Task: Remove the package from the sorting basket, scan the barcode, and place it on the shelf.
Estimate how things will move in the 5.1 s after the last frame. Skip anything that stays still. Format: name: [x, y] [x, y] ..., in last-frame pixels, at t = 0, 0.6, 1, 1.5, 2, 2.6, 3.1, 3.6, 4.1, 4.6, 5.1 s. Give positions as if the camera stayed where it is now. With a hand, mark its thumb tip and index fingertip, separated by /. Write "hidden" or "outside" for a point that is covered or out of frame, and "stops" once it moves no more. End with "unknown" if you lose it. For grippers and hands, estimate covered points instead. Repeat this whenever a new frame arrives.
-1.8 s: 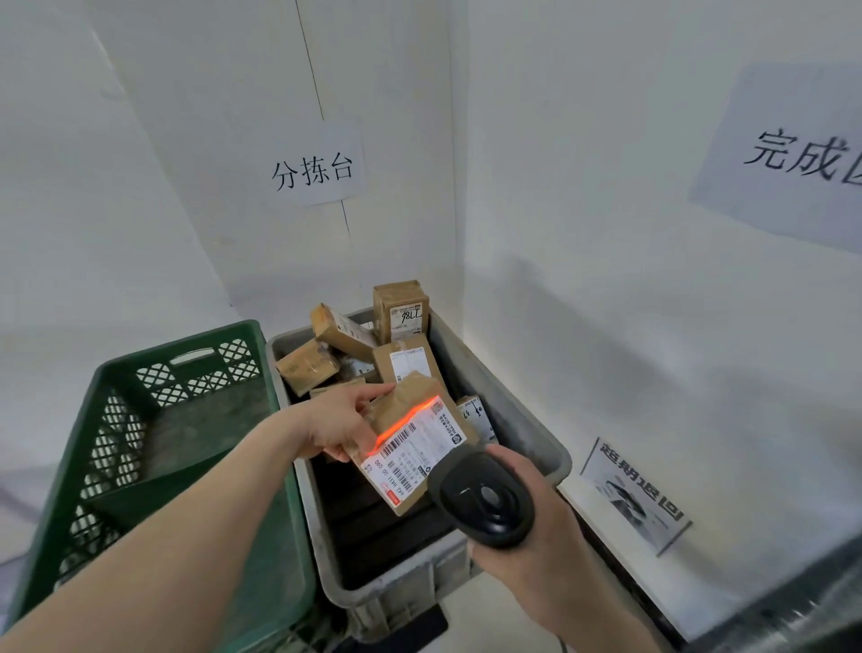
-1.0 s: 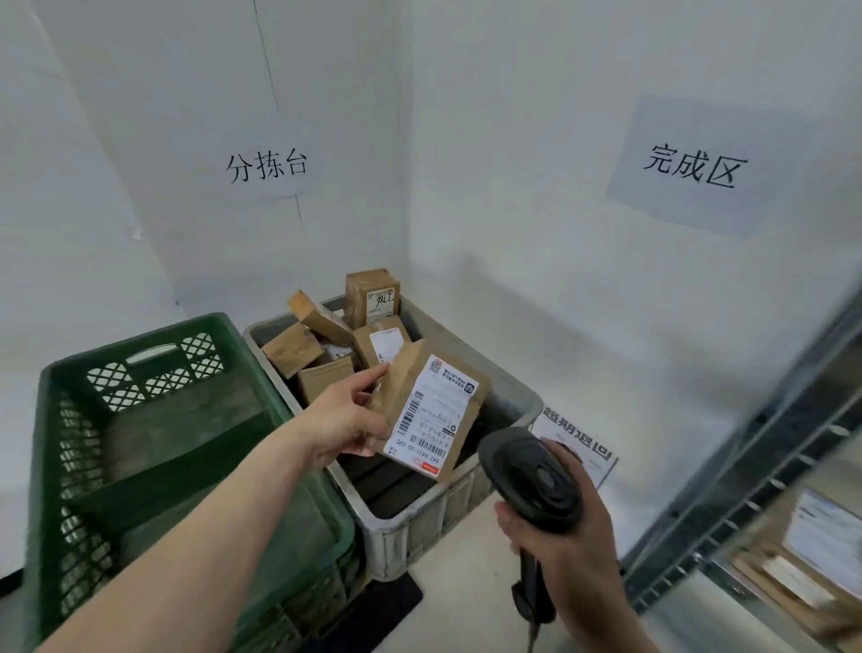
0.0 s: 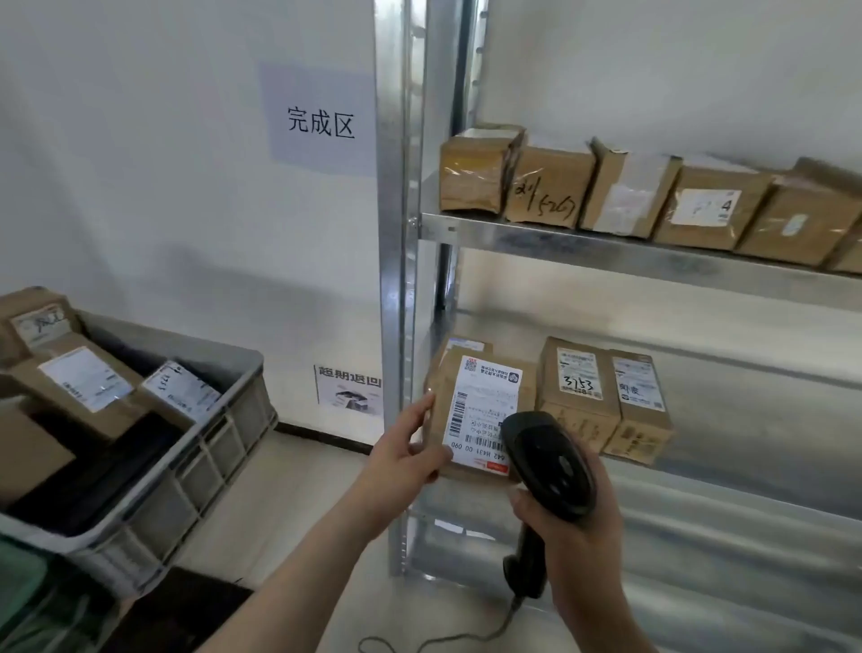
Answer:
black barcode scanner: [548, 467] [822, 494] [848, 484] [848, 463] [801, 451] [791, 426] [785, 427] [781, 449] [560, 476] [339, 441] [258, 349]
cardboard box with red-marked label: [480, 415] [668, 438] [714, 444] [717, 445] [686, 452] [670, 439] [672, 437] [681, 421] [681, 421] hidden hidden
left hand: [445, 451]/[440, 397] [673, 461]/[671, 408] [717, 463]/[722, 421] [737, 462]/[734, 423] [708, 487]/[714, 461] [680, 471]/[680, 442] [683, 446]/[684, 421] [658, 468]/[651, 418] [421, 524]/[401, 466] [200, 536]/[167, 484] [151, 407]/[126, 376]
right hand: [503, 507]/[544, 437] [786, 521]/[813, 462] [797, 501]/[847, 461] [811, 485]/[843, 443] [780, 476]/[791, 437] [780, 446]/[773, 418] [779, 447]/[766, 421] [759, 481]/[768, 423] [542, 535]/[546, 451] [325, 502]/[324, 418] [249, 393]/[243, 331]

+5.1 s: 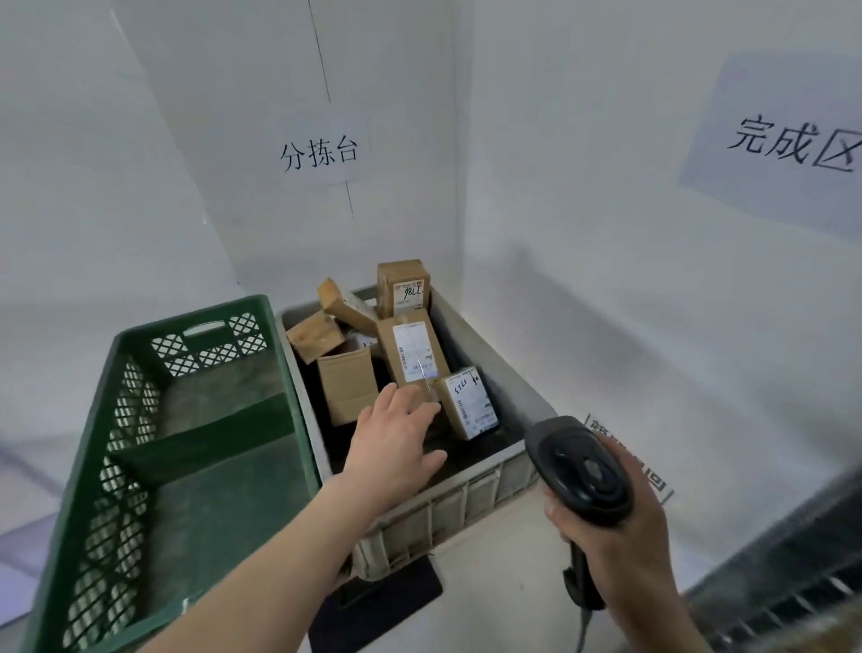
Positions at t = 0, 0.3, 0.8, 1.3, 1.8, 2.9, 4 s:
black barcode scanner: [579, 471] [576, 428] [554, 397] [542, 393] [548, 414] [483, 576] hidden
small flat cardboard box with handwritten label: [466, 403] [466, 403] [466, 403] [478, 403] [470, 376] [408, 409] outside
left hand: [444, 447]/[439, 400] [458, 400]/[450, 365] [474, 387]/[460, 371] [472, 406]/[471, 384] [453, 389]/[453, 351] [369, 452]/[365, 391] outside
right hand: [542, 514]/[574, 442] [548, 465]/[576, 402] [530, 420]/[560, 380] [518, 414]/[547, 375] [524, 448]/[543, 392] [428, 623]/[484, 535] unknown

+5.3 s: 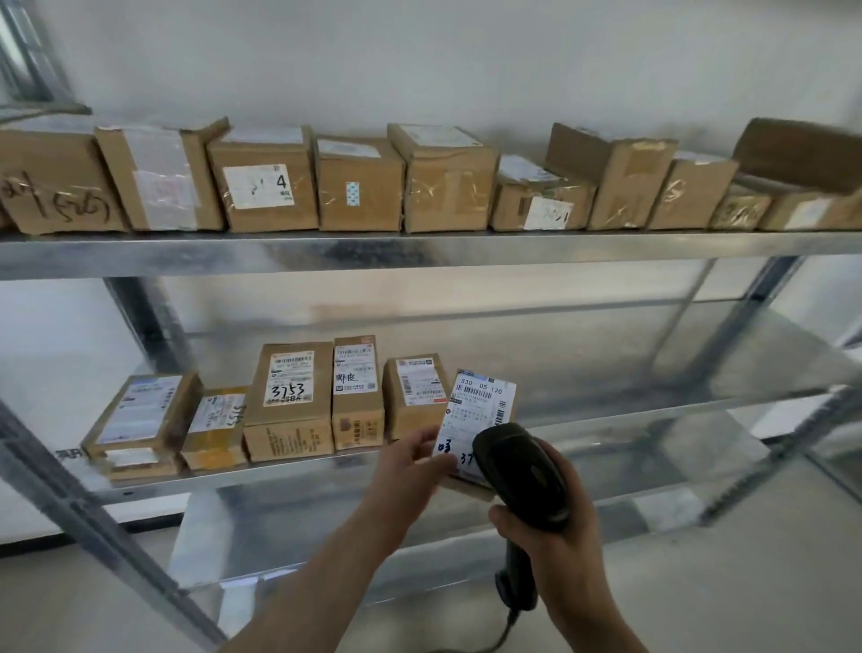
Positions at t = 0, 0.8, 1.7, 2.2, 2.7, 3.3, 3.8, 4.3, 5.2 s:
black barcode scanner: [521, 478] [543, 393] [523, 371] [519, 374] [487, 398] [177, 563] outside outside outside
small flat cardboard box with handwritten label: [473, 428] [511, 376] [493, 370] [493, 367] [493, 359] hidden hidden hidden hidden
left hand: [452, 461]/[456, 435] [494, 420]/[496, 404] [463, 432]/[465, 406] [471, 429]/[463, 399] [422, 452]/[395, 404] outside outside outside outside
right hand: [496, 526]/[517, 447] [535, 420]/[531, 382] [519, 395]/[512, 372] [515, 396]/[506, 372] [477, 441]/[474, 381] [184, 637]/[144, 548] outside outside outside

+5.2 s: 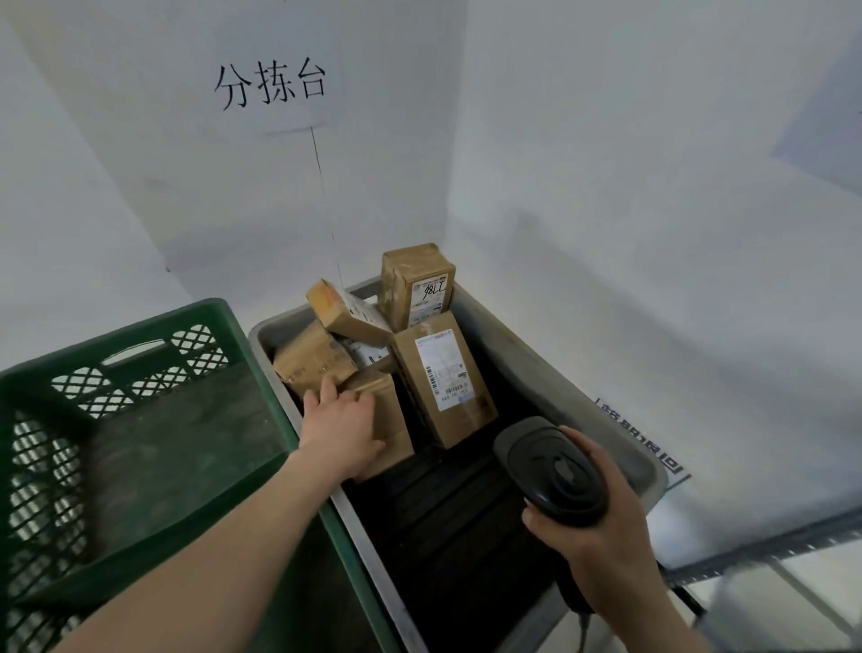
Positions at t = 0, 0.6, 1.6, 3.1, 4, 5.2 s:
black barcode scanner: [551, 471] [563, 473] [604, 492] [639, 520] [644, 531] [609, 504]
cardboard box with label and small white sticker: [377, 424] [396, 427] [449, 481] [500, 450] [462, 438] [468, 480]
left hand: [385, 440]/[368, 403] [408, 462]/[399, 419] [423, 516]/[435, 442] [492, 445]/[469, 416] [435, 424]/[447, 431] [457, 455]/[470, 440]
right hand: [524, 524]/[548, 439] [533, 526]/[559, 439] [575, 541]/[602, 461] [612, 571]/[636, 485] [617, 588]/[635, 495] [589, 564]/[597, 473]

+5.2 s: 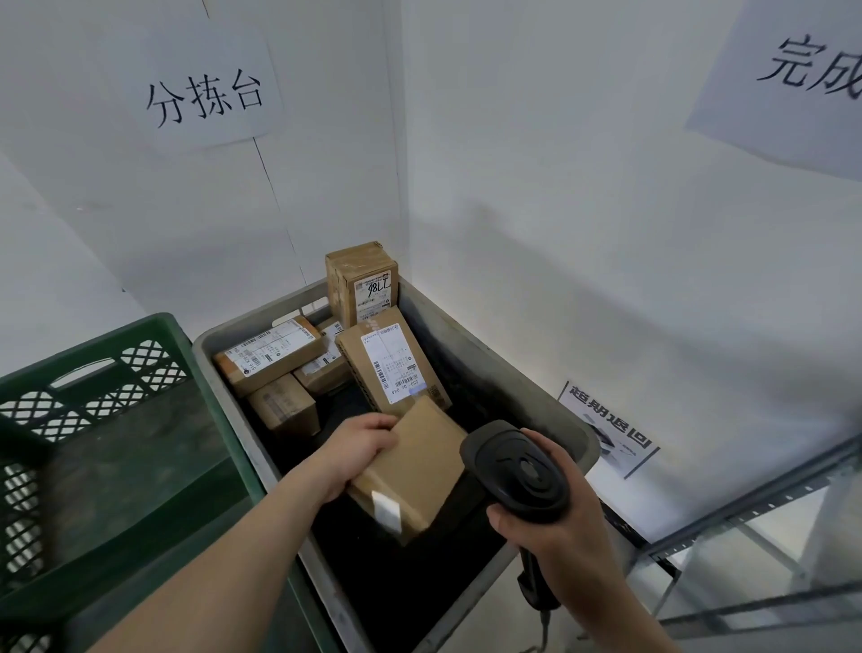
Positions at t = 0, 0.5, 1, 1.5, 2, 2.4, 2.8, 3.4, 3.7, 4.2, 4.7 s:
black barcode scanner: [516, 473] [515, 478] [523, 479] [532, 520] [617, 603] outside outside hidden hidden hidden hidden
cardboard box with label and small white sticker: [411, 467] [403, 495] [405, 485] [408, 439] [444, 459] [467, 552] outside outside hidden hidden hidden
left hand: [393, 443]/[407, 427] [409, 530]/[403, 440] [405, 519]/[405, 437] [396, 465]/[392, 379] [464, 537]/[383, 389] outside/[400, 451] outside/[514, 517] outside unknown
right hand: [495, 531]/[507, 445] [490, 535]/[507, 453] [505, 539]/[515, 454] [512, 592]/[521, 482] outside/[578, 555] outside outside unknown

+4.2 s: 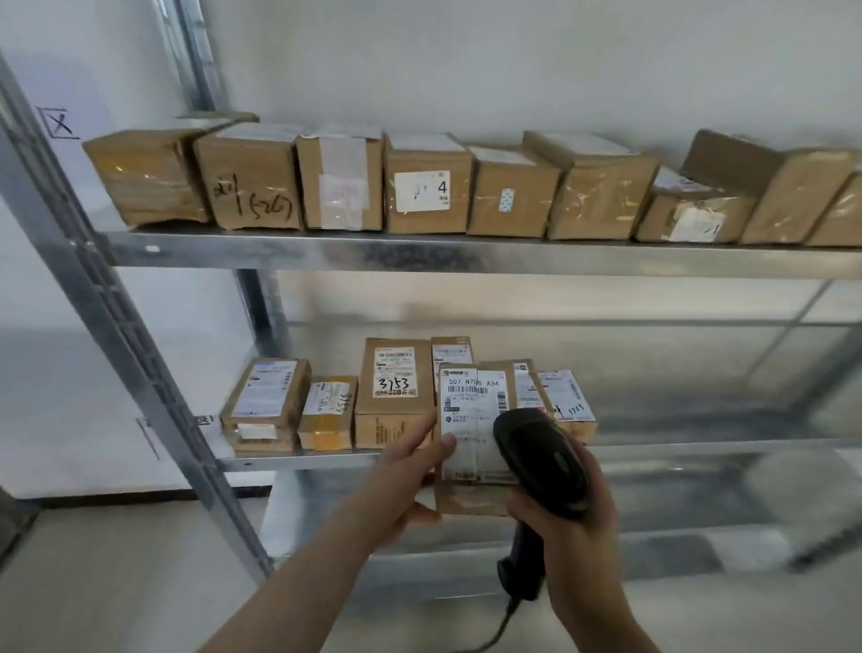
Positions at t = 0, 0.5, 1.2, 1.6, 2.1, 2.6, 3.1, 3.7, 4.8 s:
black barcode scanner: [541, 464] [663, 441] [695, 390] [672, 388] [669, 384] [690, 383] [584, 449] [216, 580] outside
cardboard box with label and small white sticker: [477, 434] [592, 414] [641, 382] [622, 384] [617, 386] [618, 390] [618, 390] hidden hidden
left hand: [454, 438]/[452, 411] [574, 436]/[575, 395] [645, 416]/[636, 386] [619, 409]/[618, 400] [607, 404]/[607, 382] [611, 412]/[596, 372] [481, 497]/[446, 432] outside outside
right hand: [507, 508]/[535, 433] [622, 470]/[656, 421] [677, 415]/[687, 379] [656, 411]/[663, 381] [658, 406]/[657, 377] [672, 406]/[681, 370] [567, 494]/[574, 428] outside/[181, 558] outside

